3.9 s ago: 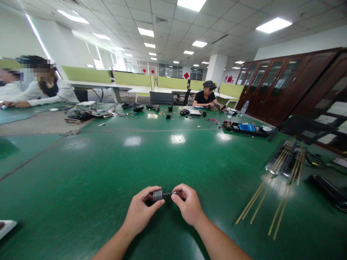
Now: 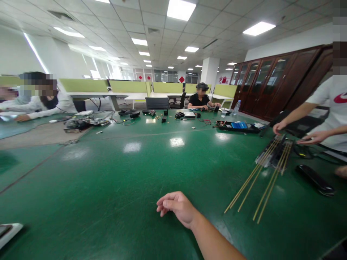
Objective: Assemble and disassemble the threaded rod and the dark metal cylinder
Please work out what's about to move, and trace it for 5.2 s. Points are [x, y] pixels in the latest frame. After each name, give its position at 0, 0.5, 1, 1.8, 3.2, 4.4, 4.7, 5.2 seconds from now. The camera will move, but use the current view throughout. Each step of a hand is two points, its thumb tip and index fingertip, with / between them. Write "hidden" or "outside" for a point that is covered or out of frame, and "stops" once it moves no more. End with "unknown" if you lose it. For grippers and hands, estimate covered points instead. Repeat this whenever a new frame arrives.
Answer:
dark metal cylinder with gray collar: hidden hidden [106, 202] [145, 199] [147, 204] [147, 203] [147, 205] [147, 206]
threaded metal rod: hidden hidden [99, 199] [158, 195] [162, 200] [162, 200] stops
right hand: [163, 202]/[158, 204] [163, 203]/[158, 204] [161, 206]/[157, 205] [160, 206]/[158, 192] [158, 204]/[157, 201] [159, 203]/[158, 201] [159, 205]/[159, 202] [160, 206]/[159, 204]

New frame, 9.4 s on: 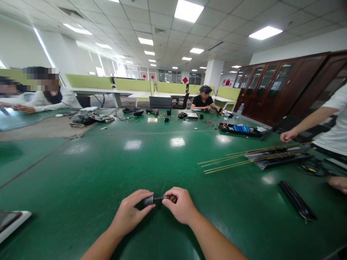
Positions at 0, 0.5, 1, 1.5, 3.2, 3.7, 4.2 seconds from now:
dark metal cylinder with gray collar: [148, 201] [148, 200] [147, 200] [148, 200] [111, 192] hidden hidden
threaded metal rod: [169, 197] [171, 196] [170, 197] [171, 197] [170, 198] [168, 200] [159, 208]
left hand: [152, 205]/[153, 195] [151, 205]/[152, 194] [151, 205]/[152, 194] [151, 205]/[152, 194] [114, 197]/[113, 184] unknown
right hand: [165, 201]/[164, 199] [166, 200]/[165, 198] [166, 200]/[165, 198] [166, 200]/[166, 198] [166, 201]/[166, 199] [164, 203]/[163, 202] [160, 210]/[156, 212]

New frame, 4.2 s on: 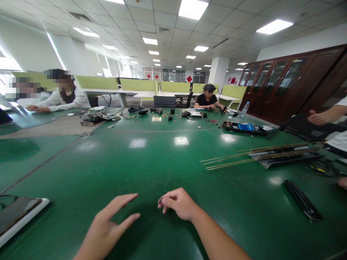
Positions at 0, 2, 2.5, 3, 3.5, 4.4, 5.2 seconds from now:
dark metal cylinder with gray collar: hidden hidden hidden [122, 194] [152, 193] [156, 197] [155, 198]
threaded metal rod: hidden hidden hidden [124, 186] [164, 189] [168, 195] [168, 195]
right hand: [162, 201]/[158, 204] [159, 210]/[155, 210] [158, 212]/[154, 210] [160, 205]/[158, 200] [166, 200]/[166, 182] [164, 199]/[163, 196] [164, 199]/[163, 196]

